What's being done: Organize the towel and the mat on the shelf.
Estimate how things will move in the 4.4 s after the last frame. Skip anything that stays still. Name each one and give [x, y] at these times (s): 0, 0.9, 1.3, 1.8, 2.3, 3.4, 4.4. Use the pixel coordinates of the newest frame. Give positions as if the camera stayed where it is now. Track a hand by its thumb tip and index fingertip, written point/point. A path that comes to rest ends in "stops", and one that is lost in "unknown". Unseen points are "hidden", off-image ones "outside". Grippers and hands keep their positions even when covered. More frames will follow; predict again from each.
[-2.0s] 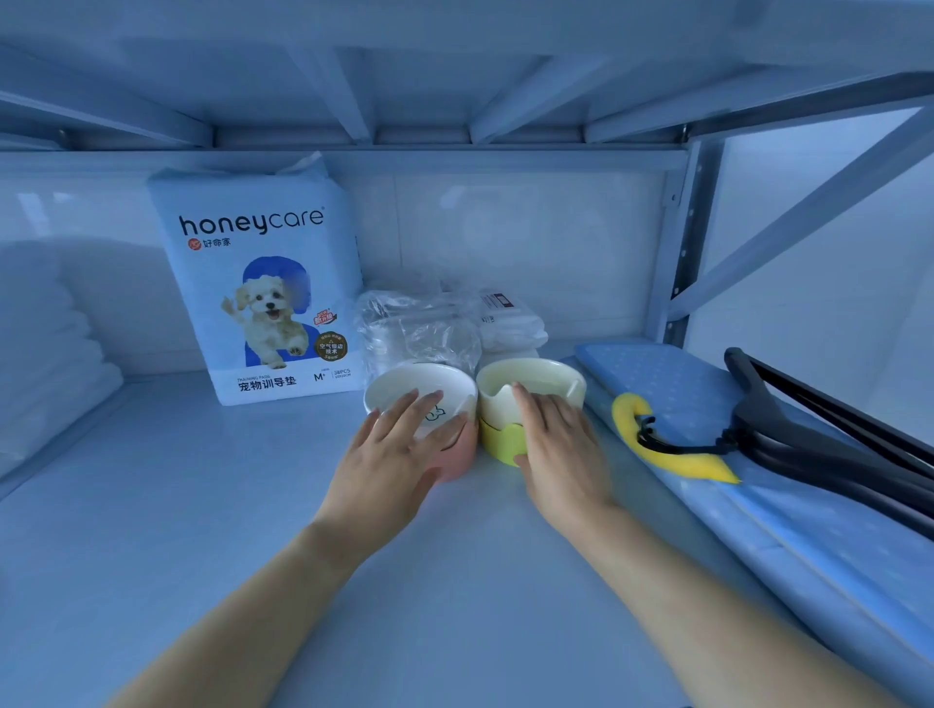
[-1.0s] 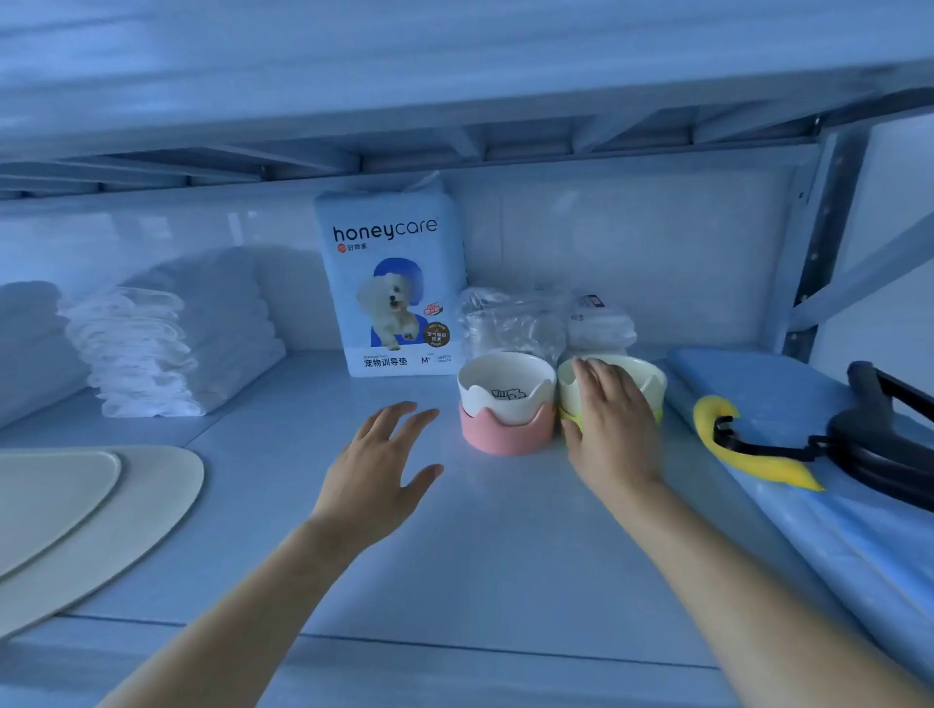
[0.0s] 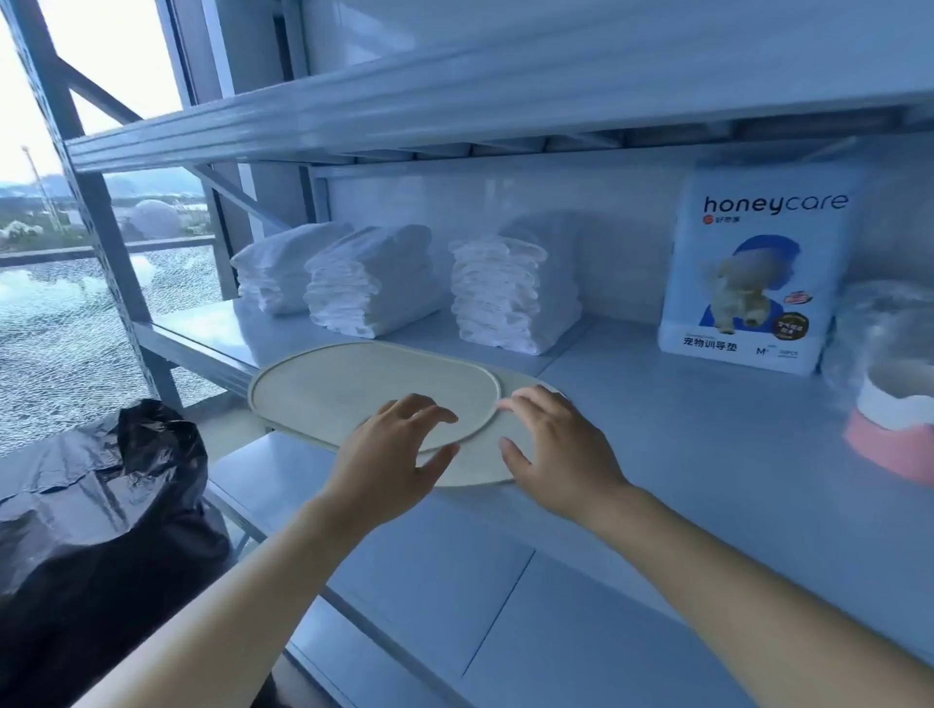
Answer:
large cream oval mat: [474, 455] [474, 455] [474, 455] [474, 455] [474, 455] [516, 400] [464, 389]
small cream oval mat: [368, 391] [368, 391] [368, 391] [372, 408] [367, 406] [384, 408] [363, 399]
left hand: [455, 440]/[455, 415] [341, 378]/[348, 368] [356, 359]/[361, 352] [369, 357]/[379, 353] [361, 368]/[377, 349] [388, 375]/[404, 353] [328, 360]/[346, 353]
right hand: [500, 430]/[495, 395] [386, 367]/[395, 343] [388, 369]/[399, 350] [402, 366]/[422, 347] [388, 374]/[410, 356] [409, 375]/[429, 358] [353, 380]/[370, 365]

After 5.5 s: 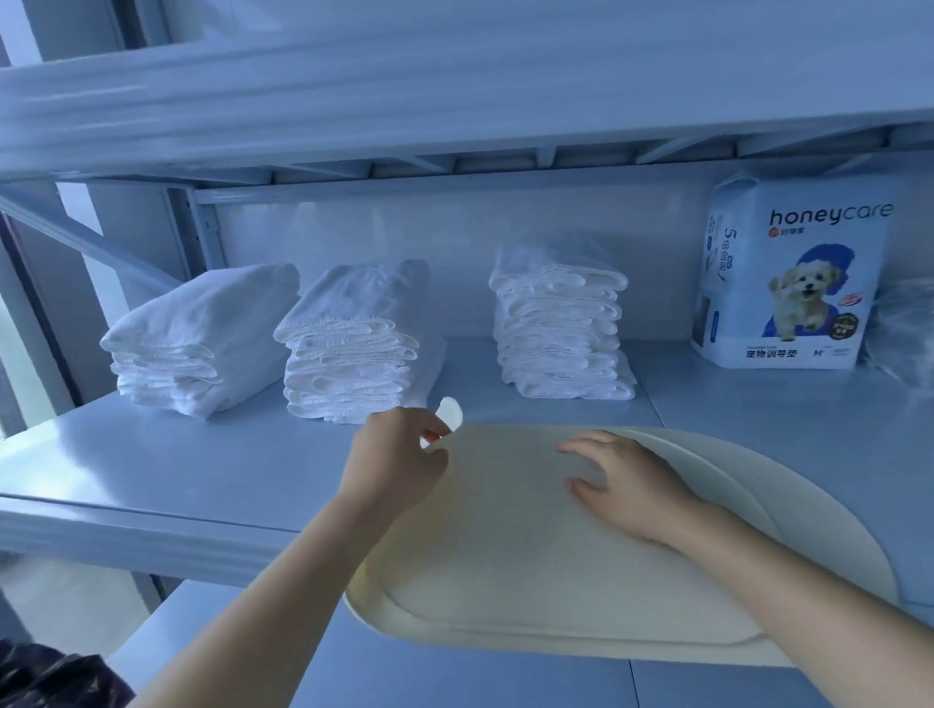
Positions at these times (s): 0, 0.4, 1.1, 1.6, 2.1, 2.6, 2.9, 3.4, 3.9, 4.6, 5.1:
large cream oval mat: [803, 526] [823, 531] [609, 535] [682, 535] [717, 539] [730, 518] [714, 517] [659, 508] [633, 500] [693, 525] [701, 508]
small cream oval mat: [569, 540] [598, 549] [717, 580] [686, 631] [656, 624] [708, 621] [683, 626] [660, 612] [650, 604] [709, 626] [767, 611]
left hand: [432, 448]/[452, 430] [479, 472]/[489, 466] [573, 494]/[583, 455] [680, 500]/[678, 461] [718, 506]/[703, 467] [665, 542]/[684, 530] [663, 562]/[667, 526] [627, 554]/[642, 507] [611, 559]/[630, 506] [674, 608]/[705, 546] [750, 616]/[738, 509]
right hand: [563, 478]/[552, 446] [503, 465]/[490, 444] [663, 468]/[617, 469] [781, 471]/[733, 476] [829, 500]/[782, 492] [743, 549]/[711, 538] [735, 642]/[682, 553] [685, 593]/[664, 519] [713, 561]/[668, 531] [861, 586]/[798, 566] [854, 522]/[784, 475]

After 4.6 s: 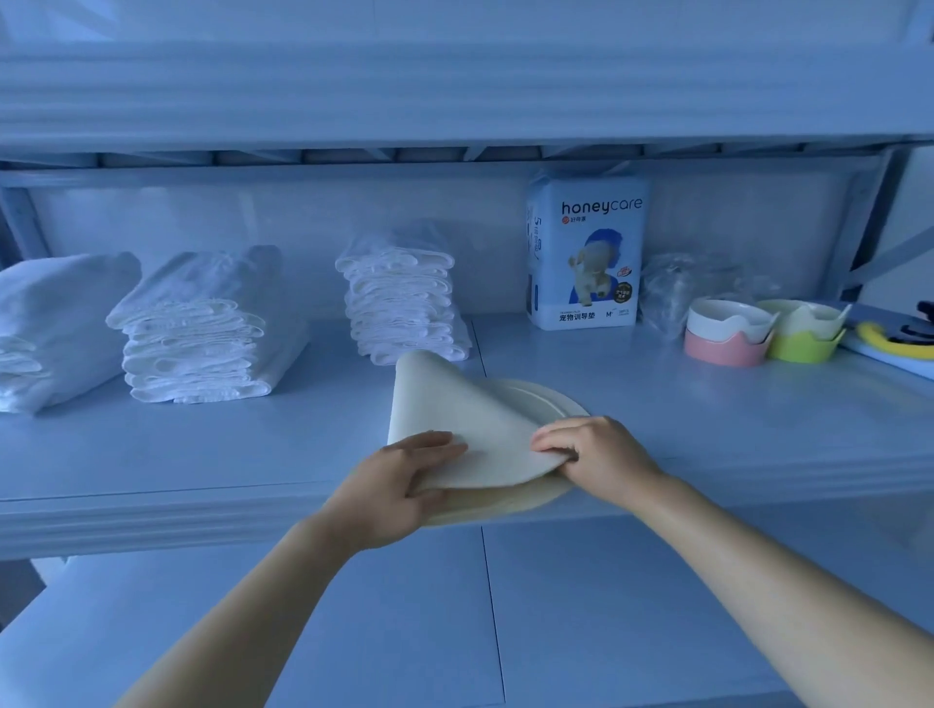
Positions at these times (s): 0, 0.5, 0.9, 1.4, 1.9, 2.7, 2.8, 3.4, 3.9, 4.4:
large cream oval mat: [474, 435] [482, 423] [481, 406] [487, 394] [498, 425] [499, 437] [503, 436] [488, 455] [492, 474] [504, 468]
small cream oval mat: [474, 498] [512, 480] [497, 471] [498, 464] hidden hidden hidden hidden hidden hidden
left hand: [444, 486]/[469, 442] [491, 481]/[492, 414] [462, 433]/[488, 410] [477, 427]/[505, 409] [505, 483]/[503, 442] [483, 432]/[495, 424] [477, 431]/[491, 415] [471, 408]/[479, 392] [448, 378]/[460, 365] [456, 382]/[458, 370]
right hand: [571, 455]/[537, 450] [569, 414]/[530, 390] [582, 413]/[543, 394] [585, 387]/[550, 383] [597, 433]/[568, 418] [538, 452]/[532, 440] [532, 449]/[528, 443] [500, 407]/[494, 402] [475, 394]/[476, 376] [471, 394]/[479, 367]

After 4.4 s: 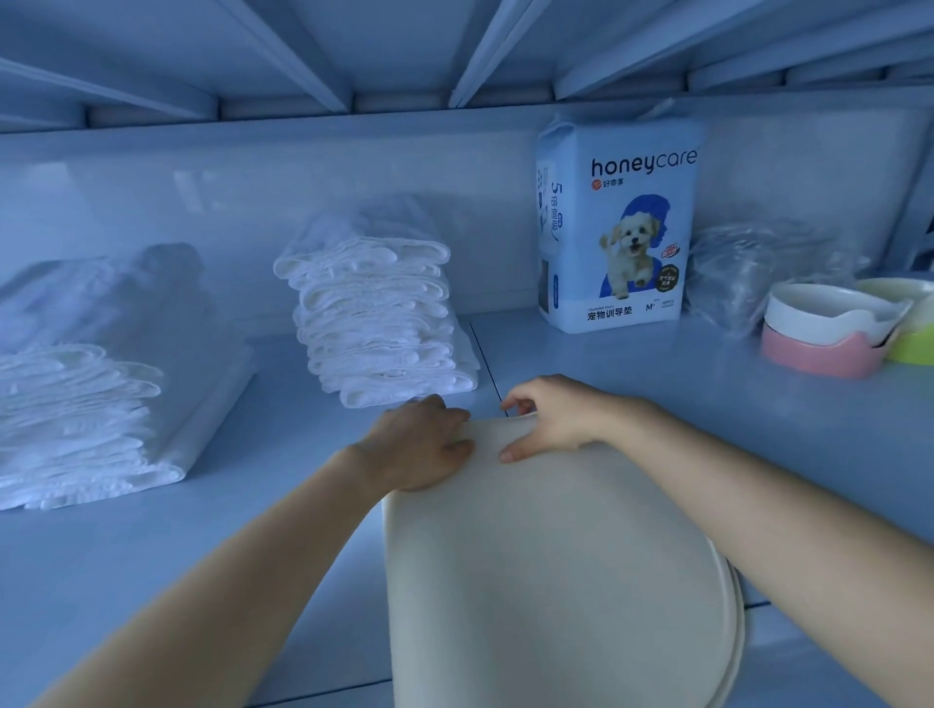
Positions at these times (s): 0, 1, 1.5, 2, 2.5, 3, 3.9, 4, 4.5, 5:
large cream oval mat: [555, 569] [597, 531] [689, 461] [684, 429] [705, 423] [763, 412] [763, 405] [760, 397] [739, 380] [737, 378]
left hand: [470, 438]/[469, 413] [537, 382]/[521, 361] [630, 346]/[636, 320] [634, 376]/[634, 362] [686, 399]/[682, 387] [774, 523]/[736, 455] [736, 492]/[743, 454] [728, 485]/[745, 451] [695, 441]/[720, 416] [687, 440]/[719, 413]
right hand: [495, 457]/[498, 405] [596, 389]/[609, 384] [702, 342]/[697, 318] [677, 350]/[675, 330] [703, 378]/[689, 369] [783, 496]/[751, 455] [818, 471]/[771, 451] [821, 461]/[770, 446] [795, 428]/[753, 421] [811, 426]/[779, 411]

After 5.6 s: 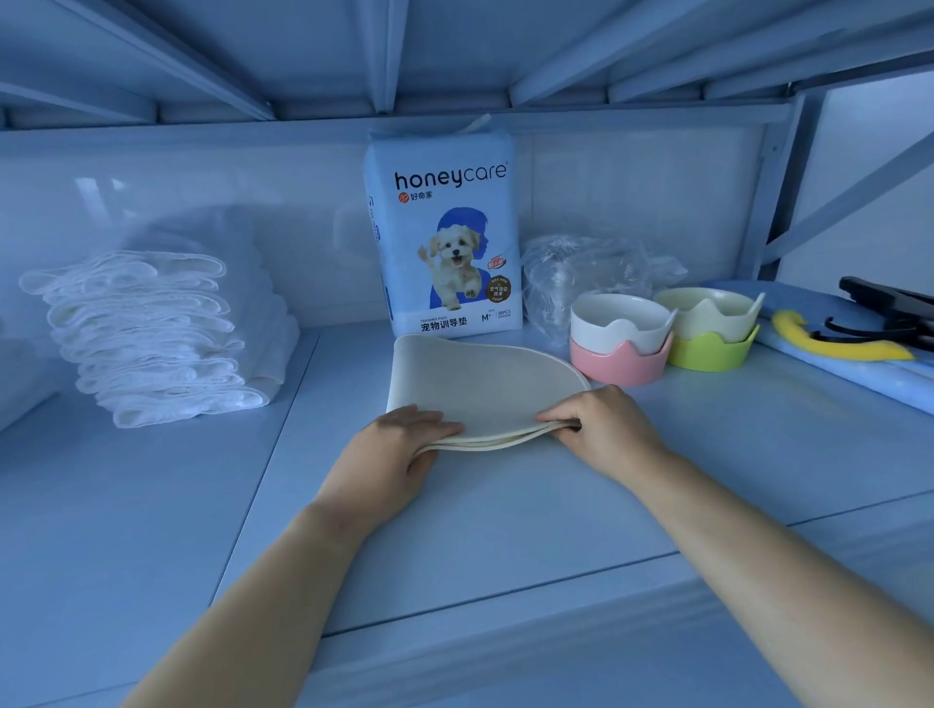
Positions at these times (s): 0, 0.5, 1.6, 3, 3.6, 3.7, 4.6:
large cream oval mat: [479, 391] [466, 390] [464, 382] [474, 388] [471, 385] [466, 385] [350, 374]
left hand: [423, 446]/[459, 423] [423, 440]/[457, 421] [427, 439]/[455, 431] [448, 397]/[449, 379] [436, 376]/[431, 352] [420, 369]/[416, 346] outside
right hand: [553, 428]/[536, 414] [556, 413]/[525, 405] [536, 425]/[531, 421] [486, 388]/[478, 372] [467, 372]/[458, 354] [448, 368]/[440, 352] outside

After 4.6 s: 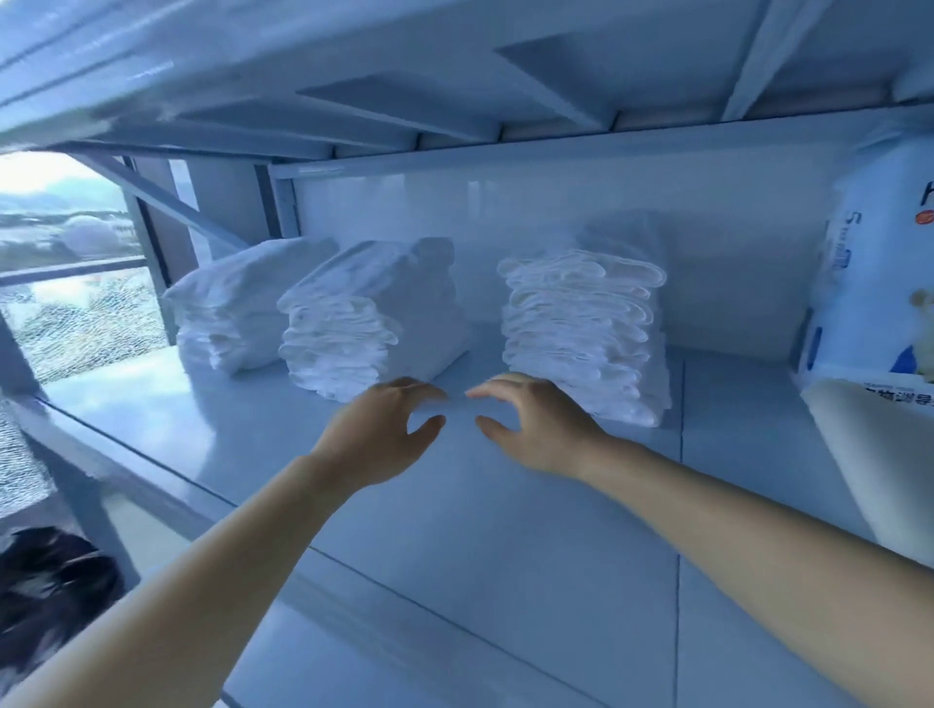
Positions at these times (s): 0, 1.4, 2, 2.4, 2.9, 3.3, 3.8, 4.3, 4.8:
stack of folded white towels: [233, 304] [233, 304] [233, 304] [233, 304] [241, 296] [272, 288] [289, 285] [297, 284] [297, 284]
left hand: [439, 413]/[447, 394] [359, 385]/[371, 345] [249, 367]/[270, 336] [189, 357]/[197, 308] [223, 350]/[218, 297] [258, 336]/[260, 289] [276, 332]/[279, 285] [273, 329]/[271, 291] [300, 314]/[298, 261]
right hand: [475, 418]/[466, 390] [398, 374]/[382, 350] [300, 369]/[287, 340] [226, 351]/[219, 308] [218, 346]/[233, 296] [262, 333]/[272, 287] [289, 324]/[292, 279] [289, 320]/[285, 274] [297, 306]/[303, 260]

